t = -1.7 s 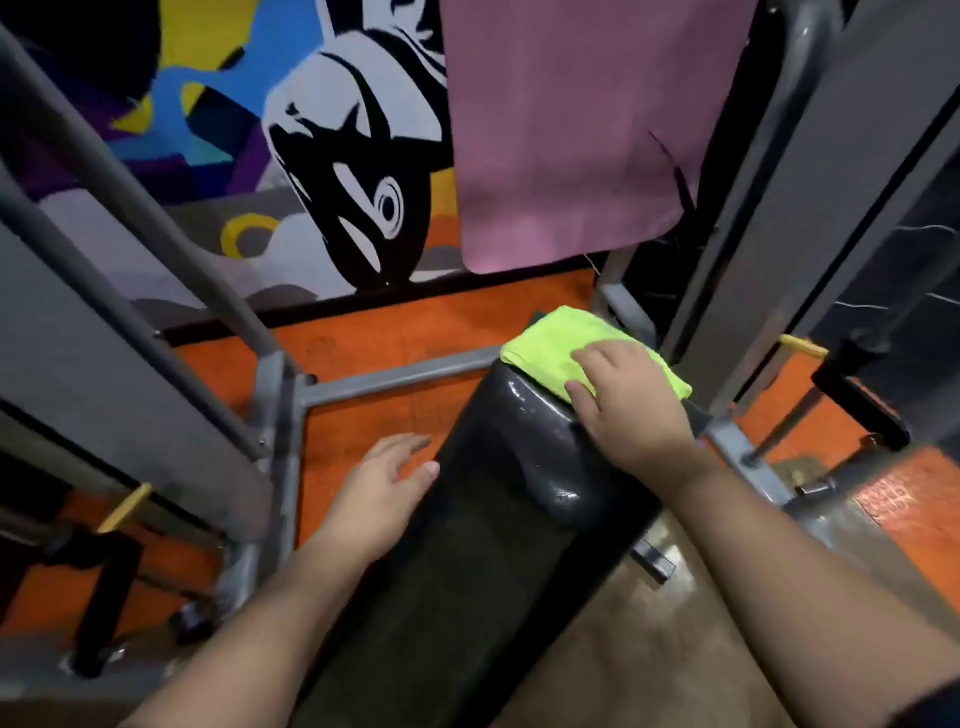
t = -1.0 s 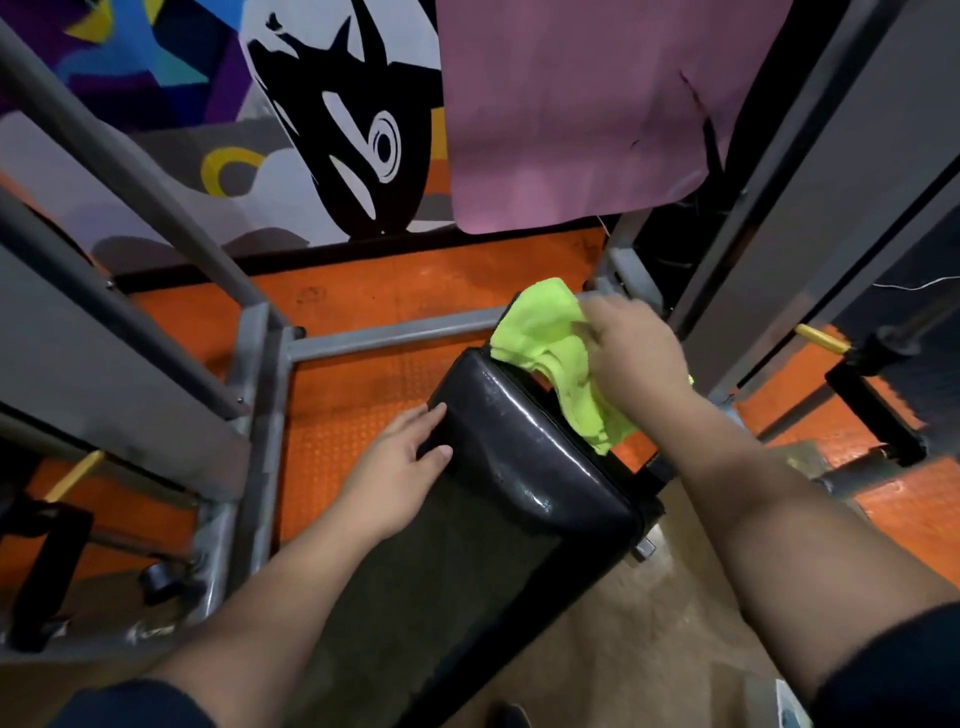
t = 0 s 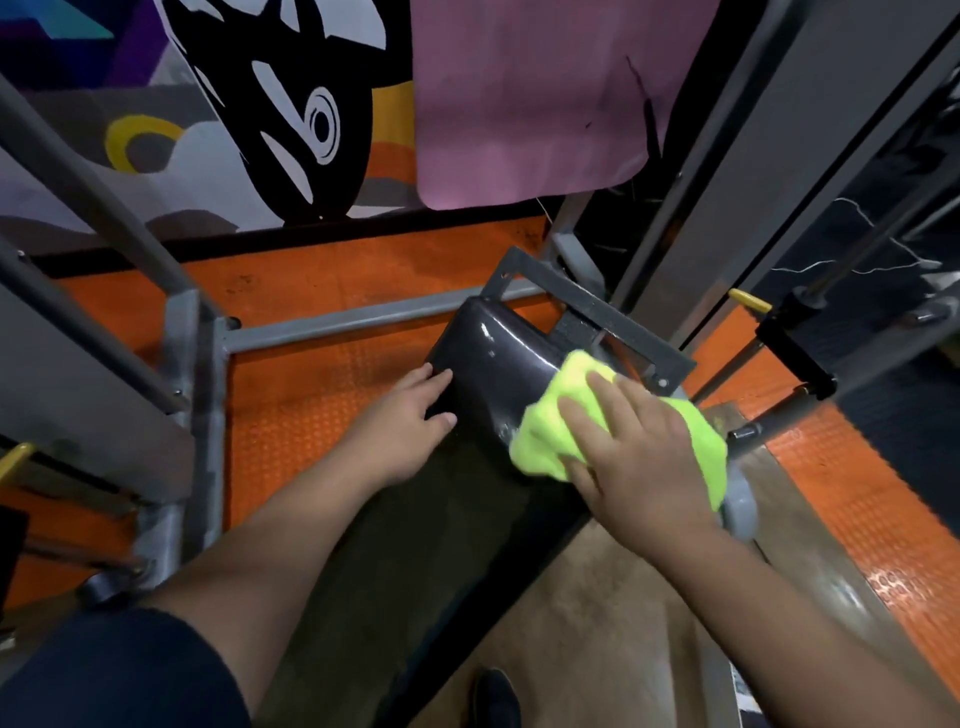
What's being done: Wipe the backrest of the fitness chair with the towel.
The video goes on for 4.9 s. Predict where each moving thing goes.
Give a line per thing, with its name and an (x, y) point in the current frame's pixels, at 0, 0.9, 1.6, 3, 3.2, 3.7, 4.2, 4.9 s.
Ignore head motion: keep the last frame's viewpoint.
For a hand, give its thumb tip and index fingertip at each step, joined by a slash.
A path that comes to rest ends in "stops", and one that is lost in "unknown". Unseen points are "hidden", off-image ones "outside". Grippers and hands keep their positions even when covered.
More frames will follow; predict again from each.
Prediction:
neon yellow-green towel: (615, 435) (619, 443) (587, 407) (581, 391) (570, 383) (555, 360) (549, 358) (521, 337)
left hand: (450, 408)/(449, 362) (425, 438)/(450, 364) (417, 436)/(446, 361) (423, 440)/(450, 364) (423, 437)/(450, 362) (428, 441)/(447, 363) (427, 445)/(452, 368) (435, 443)/(447, 367)
right hand: (573, 461)/(578, 402) (566, 487)/(559, 426) (527, 443)/(529, 383) (534, 417)/(532, 357) (521, 415)/(520, 351) (505, 380)/(505, 321) (503, 390)/(499, 329) (478, 360)/(473, 305)

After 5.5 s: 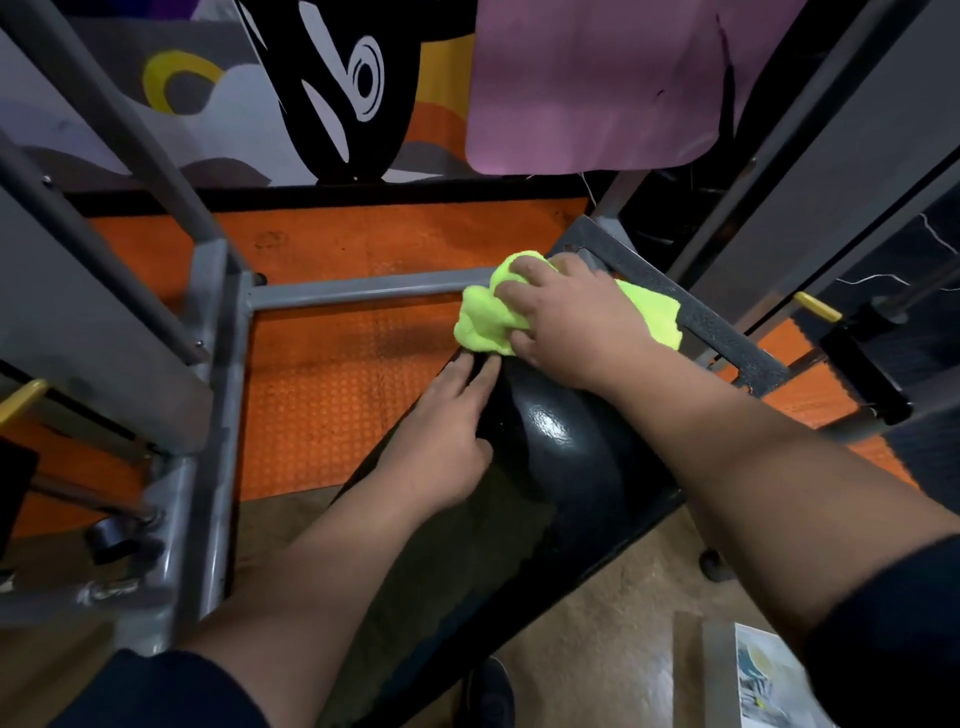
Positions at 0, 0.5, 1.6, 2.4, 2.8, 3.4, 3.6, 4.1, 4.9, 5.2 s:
neon yellow-green towel: (564, 309) (558, 301) (547, 314) (572, 356) (572, 366) (590, 389) (594, 394) (603, 394) (602, 436) (606, 450)
left hand: (476, 437)/(492, 347) (429, 453)/(437, 399) (430, 479)/(440, 404) (431, 484)/(444, 402) (430, 479)/(442, 398) (432, 480)/(441, 401) (435, 484)/(442, 401) stops
right hand: (514, 326)/(509, 292) (480, 334)/(489, 313) (463, 361)/(471, 329) (504, 402)/(490, 353) (496, 408)/(484, 356) (517, 432)/(503, 372) (520, 433)/(507, 376) (533, 440)/(513, 387) (532, 484)/(509, 428) (540, 488)/(520, 440)

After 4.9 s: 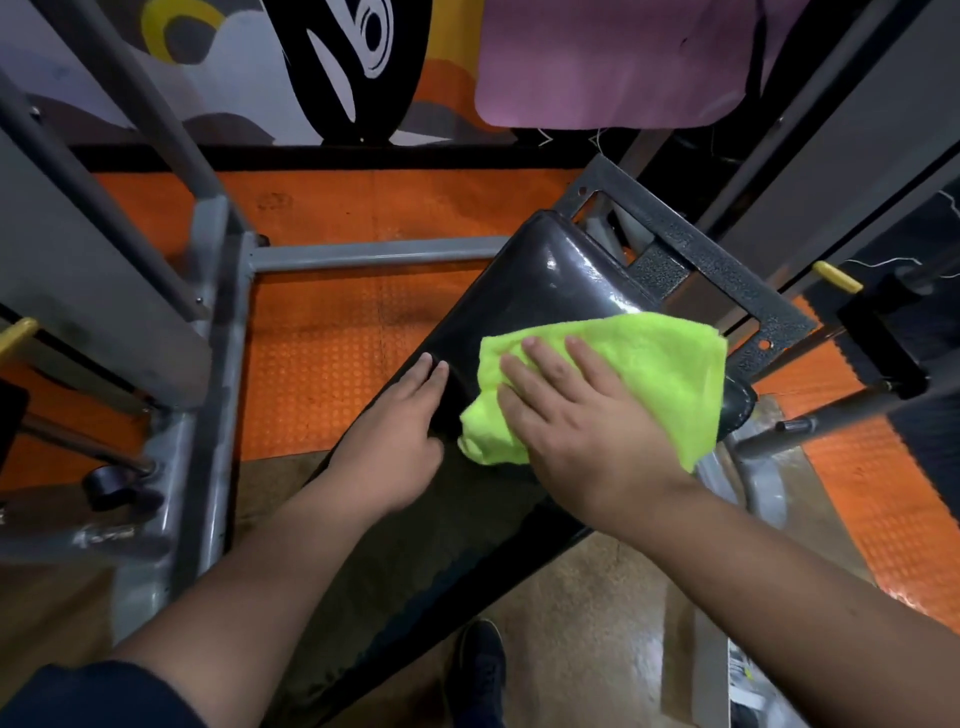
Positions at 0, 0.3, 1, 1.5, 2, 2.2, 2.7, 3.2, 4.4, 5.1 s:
neon yellow-green towel: (606, 384) (609, 400) (646, 425) (621, 456) (605, 460) (601, 459) (603, 480) (593, 487) (604, 493) (586, 488)
left hand: (427, 435)/(443, 352) (428, 437)/(441, 354) (430, 439)/(439, 354) (427, 439)/(441, 355) (424, 435)/(438, 351) (426, 437)/(441, 354) (425, 439)/(442, 354) (424, 437)/(440, 352) (414, 438)/(437, 353) (402, 455)/(421, 385)
right hand: (531, 433)/(509, 375) (538, 437)/(520, 388) (581, 450)/(563, 396) (565, 480)/(554, 422) (561, 491)/(579, 416) (565, 497)/(600, 428) (572, 499)/(659, 471) (562, 512)/(656, 479) (567, 523)/(572, 454) (533, 522)/(524, 448)

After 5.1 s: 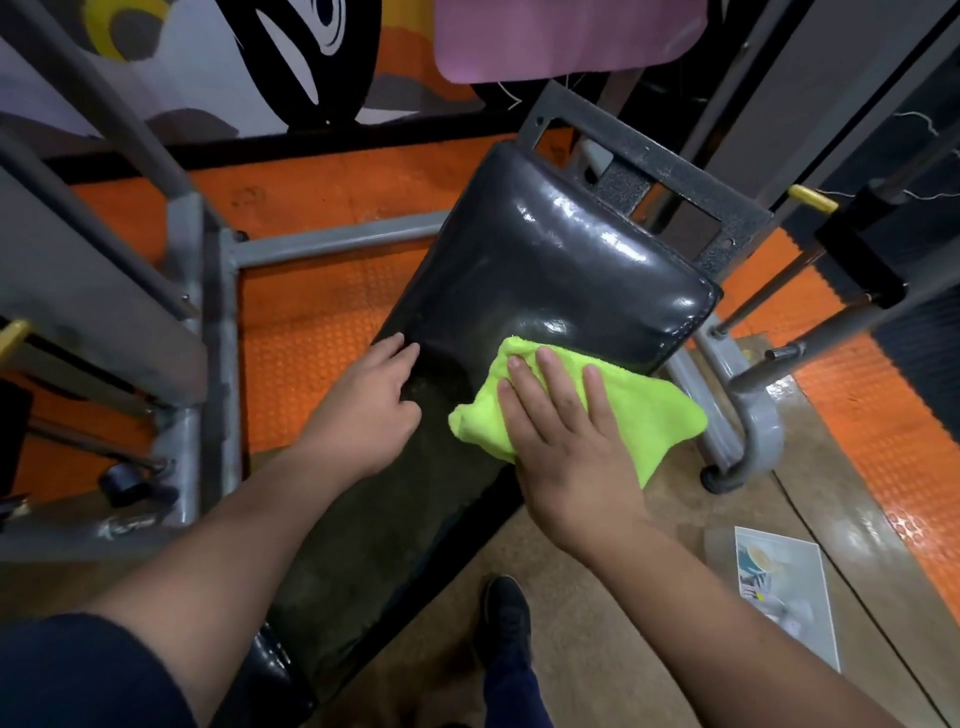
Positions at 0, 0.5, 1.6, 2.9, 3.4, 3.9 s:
neon yellow-green towel: (579, 408) (591, 413) (539, 399) (503, 350) (473, 326) (479, 313)
left hand: (401, 400)/(412, 335) (387, 403)/(394, 342) (379, 425)/(386, 368) (385, 445)/(387, 390) (382, 451)/(389, 399) (386, 458)/(393, 403)
right hand: (532, 448)/(516, 378) (547, 456)/(509, 397) (482, 432)/(457, 388) (442, 400)/(412, 358) (407, 377)/(390, 334) (423, 366)/(413, 340)

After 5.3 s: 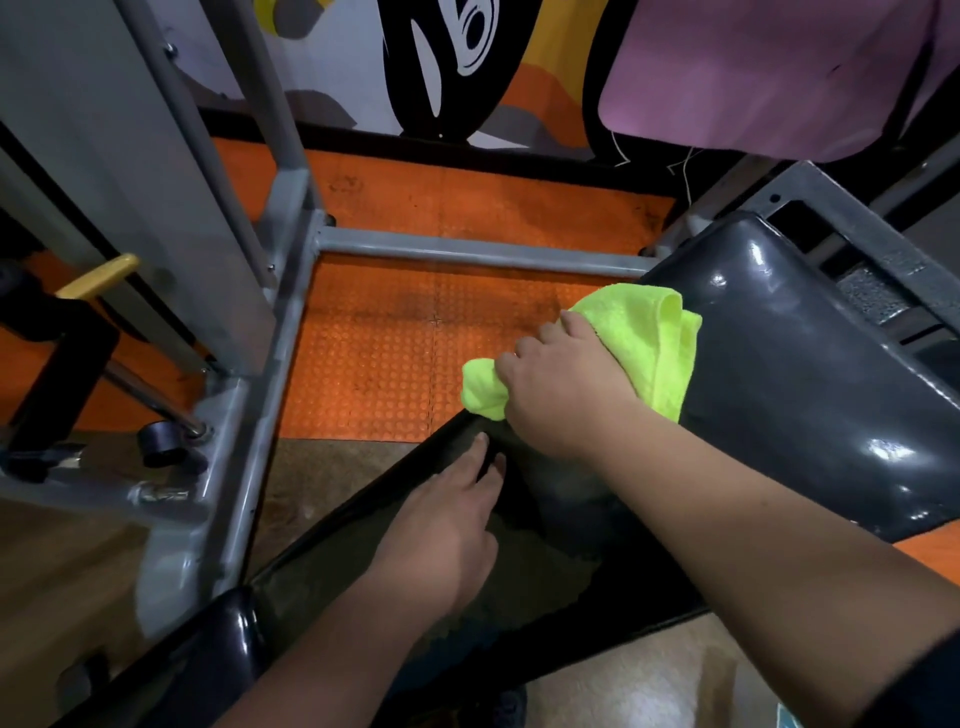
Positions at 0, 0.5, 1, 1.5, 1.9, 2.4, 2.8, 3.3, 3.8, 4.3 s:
neon yellow-green towel: (603, 351) (591, 339) (585, 374) (555, 389) (584, 394) (575, 401) (595, 421) (609, 435) (612, 443) (624, 466)
left hand: (485, 516)/(503, 436) (480, 513)/(499, 436) (449, 523)/(472, 478) (445, 515)/(469, 475) (445, 540)/(467, 487) (443, 524)/(467, 477) stops
right hand: (511, 391)/(515, 367) (495, 373)/(503, 362) (498, 408)/(510, 378) (468, 407)/(480, 397) (491, 422)/(494, 378) (487, 432)/(481, 386) (506, 446)/(503, 401) (520, 458)/(515, 412) (521, 467)/(512, 412) (526, 482)/(517, 422)

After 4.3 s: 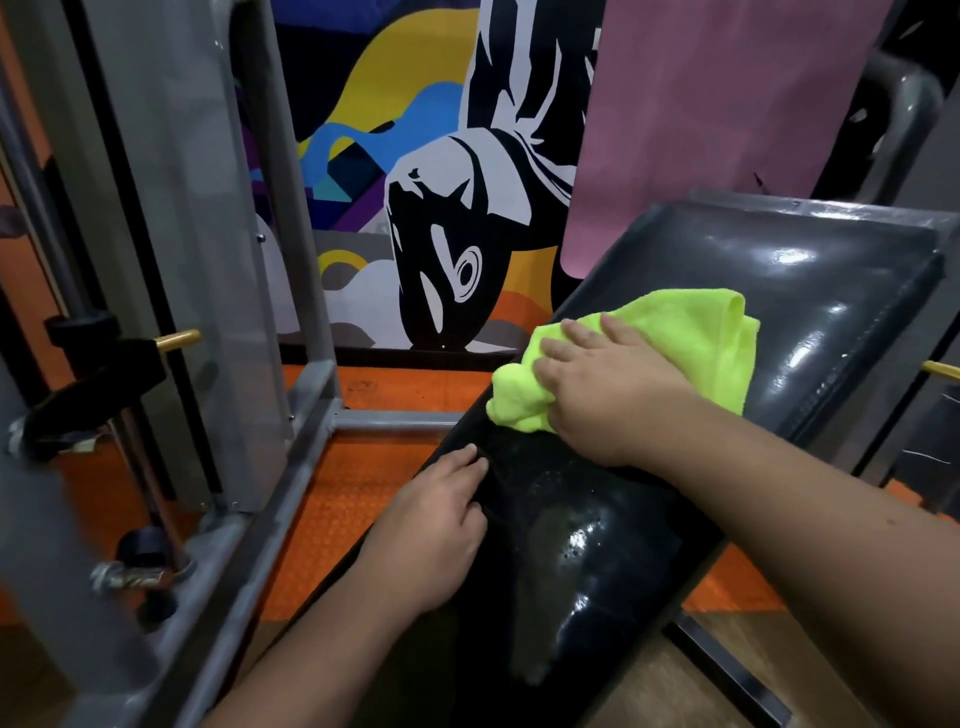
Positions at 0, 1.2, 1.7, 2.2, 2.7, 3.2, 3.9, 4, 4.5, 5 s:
neon yellow-green towel: (636, 360) (658, 415) (692, 428) (710, 453) (708, 473) (696, 472) (689, 505) (681, 497) (678, 518) (676, 523)
left hand: (475, 490)/(488, 439) (479, 492)/(490, 446) (475, 490)/(487, 445) (476, 493)/(490, 451) (477, 493)/(491, 449) (477, 494)/(488, 450) (479, 498)/(489, 453) (483, 495)/(490, 454) (475, 491)/(485, 448) (474, 514)/(477, 470)
right hand: (548, 397)/(530, 358) (571, 463)/(572, 435) (588, 470)/(588, 439) (605, 497)/(597, 447) (617, 517)/(609, 459) (644, 509)/(628, 453) (653, 552)/(640, 492) (636, 547)/(628, 496) (615, 571)/(603, 519) (603, 575)/(590, 518)

